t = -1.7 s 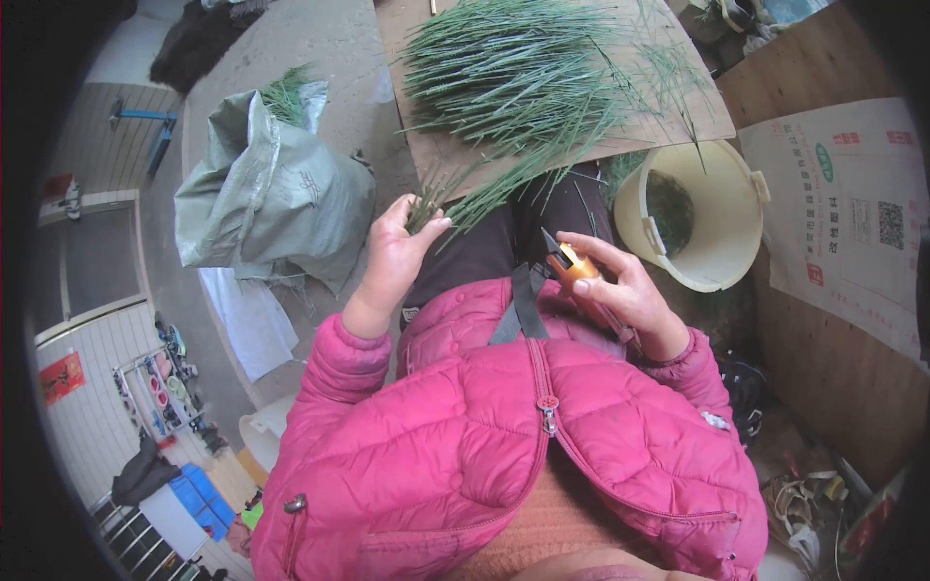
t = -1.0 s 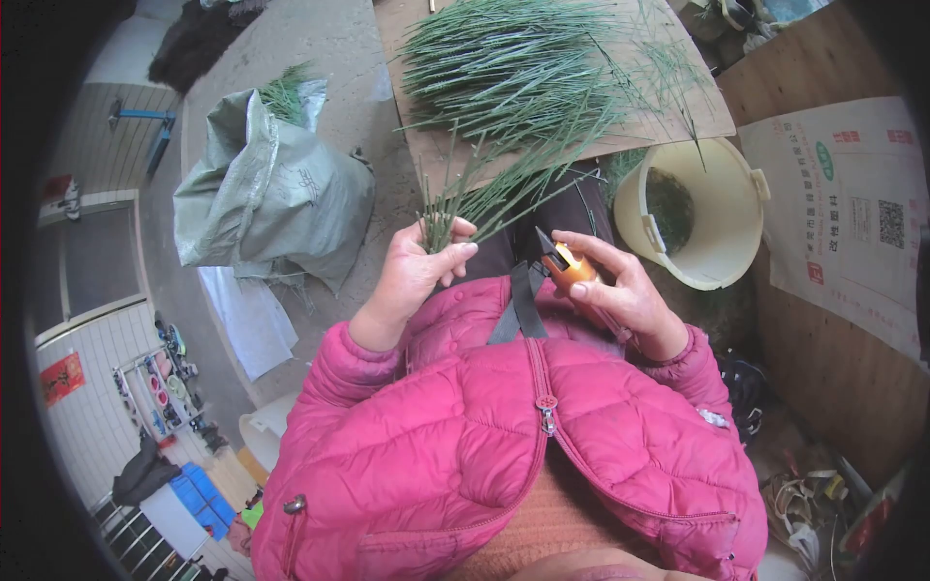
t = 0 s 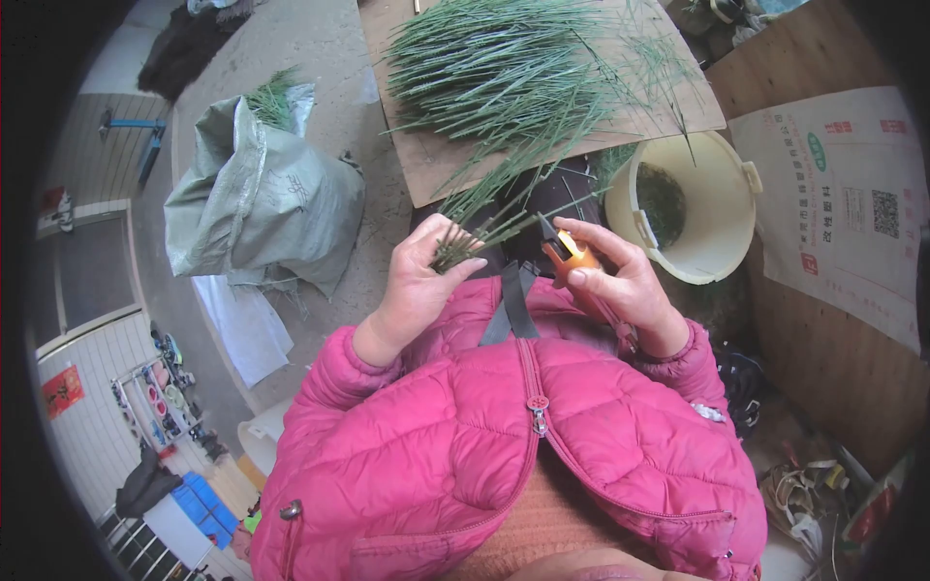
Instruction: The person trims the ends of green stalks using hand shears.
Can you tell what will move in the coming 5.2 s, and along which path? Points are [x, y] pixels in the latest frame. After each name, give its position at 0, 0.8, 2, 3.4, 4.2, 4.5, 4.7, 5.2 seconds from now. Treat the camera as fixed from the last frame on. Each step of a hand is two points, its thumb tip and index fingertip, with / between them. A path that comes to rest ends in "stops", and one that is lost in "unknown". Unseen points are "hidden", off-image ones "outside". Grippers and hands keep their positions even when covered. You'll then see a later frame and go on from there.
orange hand shears: [575, 261] [597, 249] [599, 245] [574, 264] [601, 250] [591, 249] [588, 251] [567, 267]
thick bunch of green stalks: [458, 247] [404, 204] [484, 242] [463, 223] [403, 212] [431, 209] [406, 214] [439, 223]
left hand: [486, 261]/[473, 250] [424, 205]/[414, 204] [506, 265]/[500, 248] [497, 244]/[498, 243] [429, 225]/[421, 223] [439, 215]/[423, 220] [413, 227]/[404, 220] [476, 245]/[472, 236]
right hand: [569, 273]/[557, 226] [596, 251]/[586, 211] [613, 258]/[583, 201] [573, 284]/[559, 231] [603, 253]/[591, 209] [592, 256]/[582, 214] [590, 258]/[581, 213] [571, 291]/[556, 222]

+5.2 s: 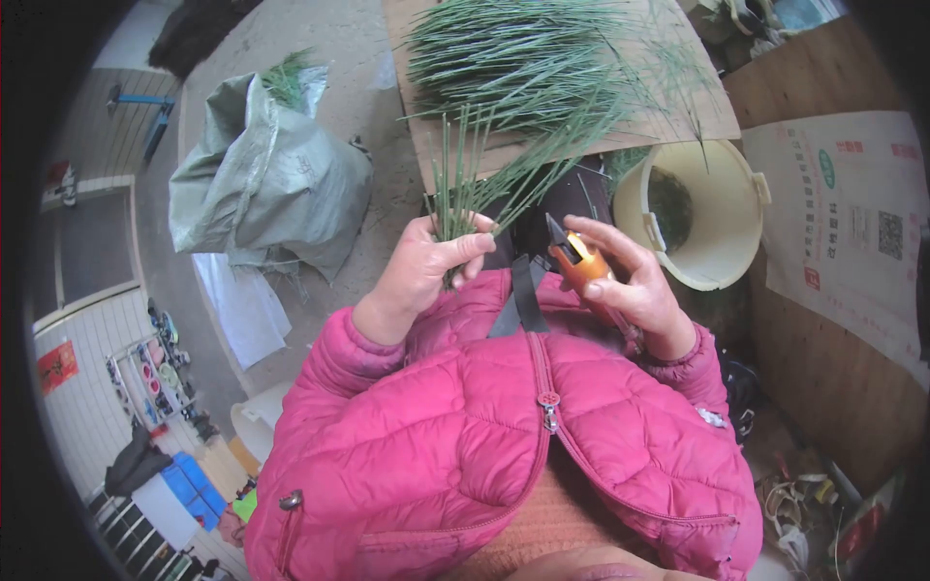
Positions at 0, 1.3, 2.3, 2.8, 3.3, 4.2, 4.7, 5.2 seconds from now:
orange hand shears: [581, 264] [605, 251] [571, 262] [580, 261] [602, 251] [604, 243] [595, 250] [569, 265]
thick bunch of green stalks: [455, 212] [461, 232] [434, 222] [460, 223] [451, 228] [513, 187] [434, 209] [424, 223]
left hand: [491, 237]/[487, 227] [494, 267]/[486, 244] [471, 241]/[469, 233] [497, 247]/[493, 240] [485, 252]/[481, 244] [512, 199]/[497, 186] [449, 230]/[437, 216] [460, 254]/[454, 247]
right hand: [585, 288]/[572, 218] [602, 262]/[596, 213] [572, 281]/[557, 223] [575, 277]/[565, 221] [598, 266]/[587, 211] [610, 245]/[595, 204] [596, 257]/[585, 210] [569, 278]/[553, 229]

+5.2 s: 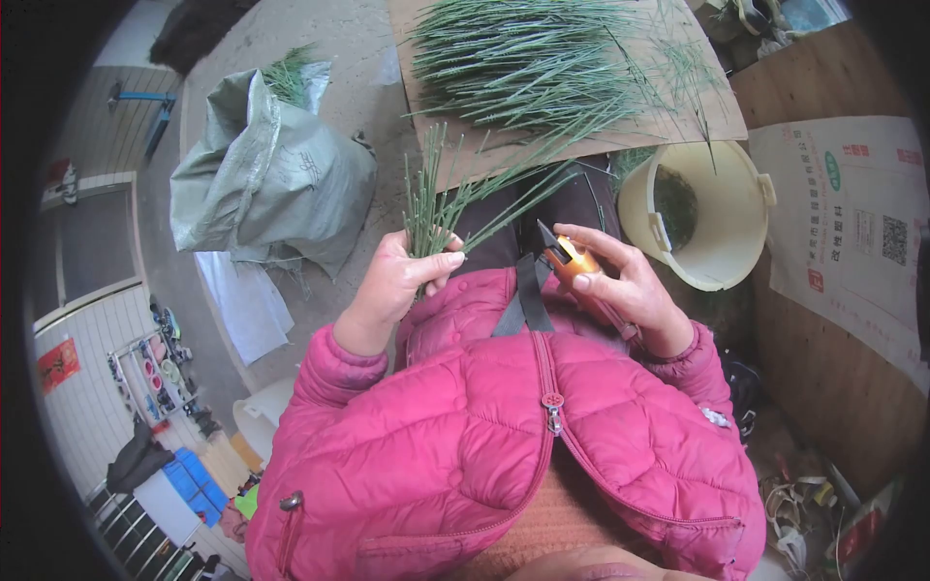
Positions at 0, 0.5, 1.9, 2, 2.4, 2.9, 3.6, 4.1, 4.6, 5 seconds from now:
orange hand shears: [574, 266] [580, 264] [608, 246] [606, 247] [598, 254] [590, 263] [584, 265] [615, 247] [605, 246] [583, 258]
thick bunch of green stalks: [427, 222] [463, 218] [462, 192] [488, 186] [402, 206] [450, 218] [455, 222] [450, 230] [475, 199] [419, 208]
left hand: [464, 254]/[458, 247] [499, 251]/[490, 244] [473, 209]/[451, 198] [472, 202]/[465, 190] [436, 237]/[422, 223] [485, 260]/[491, 239] [487, 269]/[492, 253] [471, 273]/[485, 248] [445, 208]/[450, 200] [453, 240]/[439, 226]
right hand: [574, 279]/[558, 229] [577, 281]/[565, 228] [615, 252]/[597, 209] [610, 254]/[594, 213] [599, 260]/[587, 214] [592, 279]/[574, 222] [585, 282]/[570, 229] [614, 259]/[605, 208] [607, 254]/[600, 203] [584, 268]/[568, 218]

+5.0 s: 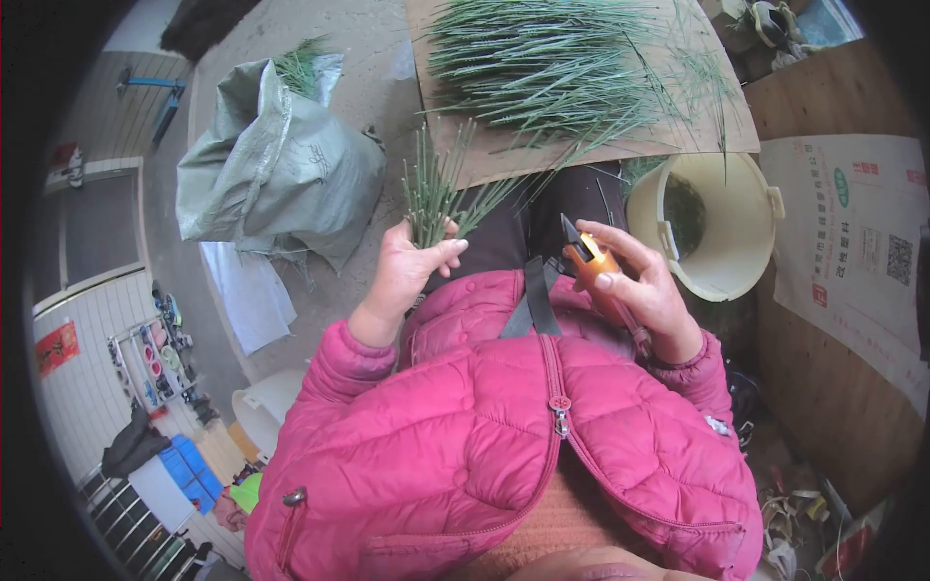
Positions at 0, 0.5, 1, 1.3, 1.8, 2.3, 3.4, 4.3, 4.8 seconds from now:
orange hand shears: [594, 266] [591, 267] [598, 265] [623, 254] [622, 250] [593, 268] [599, 267] [592, 267] [603, 274]
thick bunch of green stalks: [430, 208] [491, 222] [490, 224] [476, 226] [464, 210] [414, 226] [474, 228] [520, 222] [209, 105]
left hand: [464, 241]/[450, 227] [516, 259]/[504, 230] [507, 263]/[499, 246] [495, 267]/[483, 241] [474, 231]/[458, 223] [454, 270]/[439, 265] [506, 266]/[502, 250] [515, 274]/[511, 242] [228, 136]/[225, 132]
right hand: [595, 276]/[580, 225] [584, 285]/[576, 226] [592, 274]/[583, 229] [623, 261]/[614, 213] [624, 253]/[614, 208] [593, 278]/[581, 229] [598, 278]/[586, 227] [611, 261]/[589, 213] [614, 263]/[598, 219]

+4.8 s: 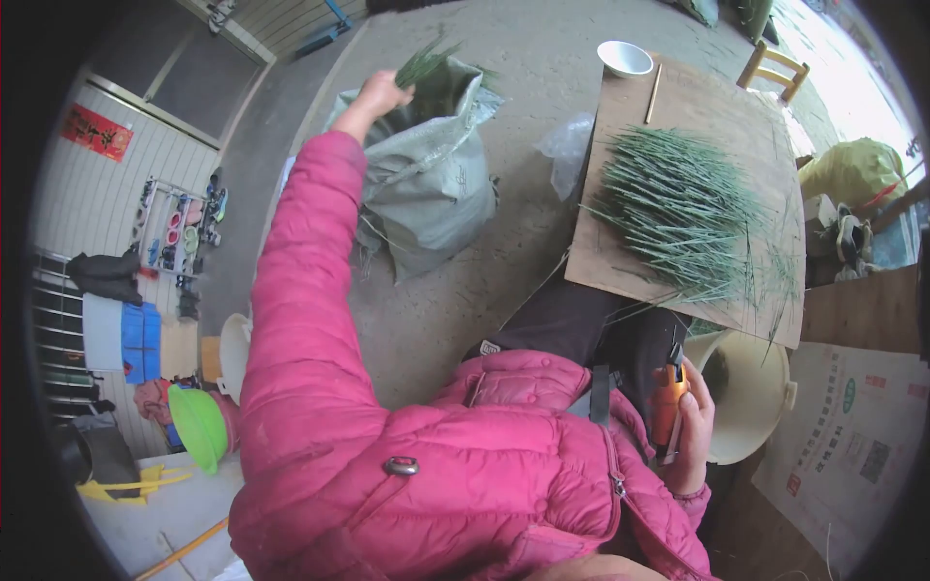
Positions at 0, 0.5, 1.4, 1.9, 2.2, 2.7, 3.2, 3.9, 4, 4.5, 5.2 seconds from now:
orange hand shears: [668, 397] [682, 384] [682, 388] [678, 397] [677, 393] [679, 395] [690, 395] [699, 396] [711, 393] [772, 371] [779, 359]
small bunch of green stalks: hidden hidden [639, 315] [661, 333] [665, 345] [651, 352] [641, 358] [651, 365] [659, 363] [616, 302] [679, 314]
left hand: [416, 107]/[412, 101] [572, 218]/[583, 212] [648, 268]/[629, 277] [625, 342]/[641, 332] [630, 355]/[645, 346] [619, 356]/[636, 355] [607, 356]/[625, 360] [619, 359]/[631, 364] [624, 358]/[640, 363] [591, 310]/[609, 303] [678, 335]/[676, 347]
right hand: [685, 390]/[679, 356] [696, 385]/[685, 357] [694, 385]/[685, 359] [679, 408]/[682, 361] [673, 407]/[680, 362] [674, 404]/[681, 365] [687, 398]/[698, 365] [697, 401]/[706, 367] [708, 398]/[716, 363] [773, 366]/[771, 355] [796, 342]/[785, 339]

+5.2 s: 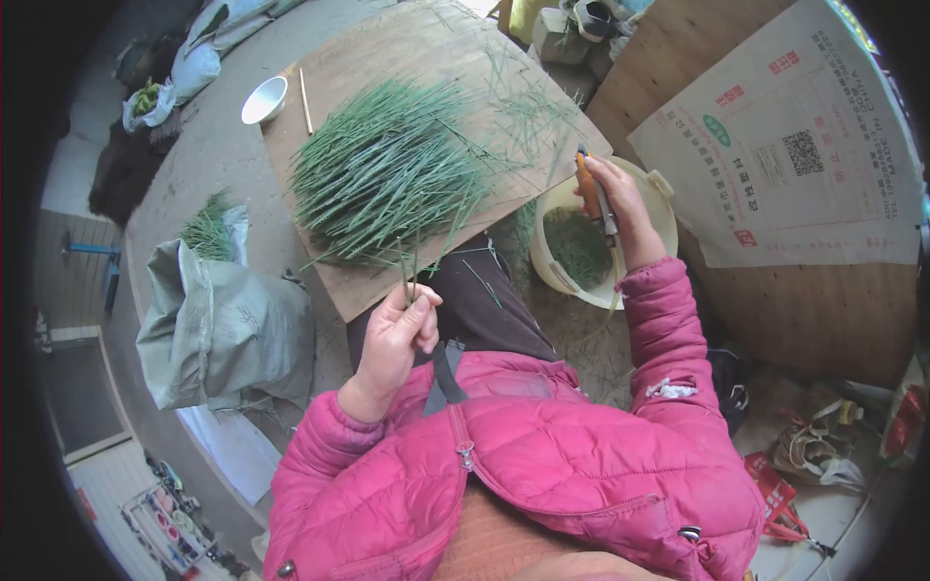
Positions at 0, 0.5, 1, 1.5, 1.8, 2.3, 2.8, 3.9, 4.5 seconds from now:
orange hand shears: [590, 183] [570, 140] [561, 142] [586, 164] [584, 145] [581, 131] [580, 238] [486, 331] [488, 335]
small bunch of green stalks: [410, 279] [409, 282] [414, 289] [425, 281] [452, 277] [422, 285] [424, 268] [396, 317] [402, 321]
left hand: [426, 296]/[439, 303] [432, 301]/[445, 312] [436, 307]/[448, 317] [446, 296]/[459, 301] [472, 296]/[485, 300] [443, 298]/[457, 301] [440, 281]/[450, 265] [410, 337]/[418, 320] [412, 343]/[419, 329]
right hand: [586, 155]/[582, 160] [552, 114]/[557, 115] [544, 120]/[548, 128] [570, 142]/[574, 154] [589, 107]/[573, 135] [566, 104]/[575, 129] [576, 244]/[577, 215] [485, 351]/[475, 302] [484, 352]/[470, 307]

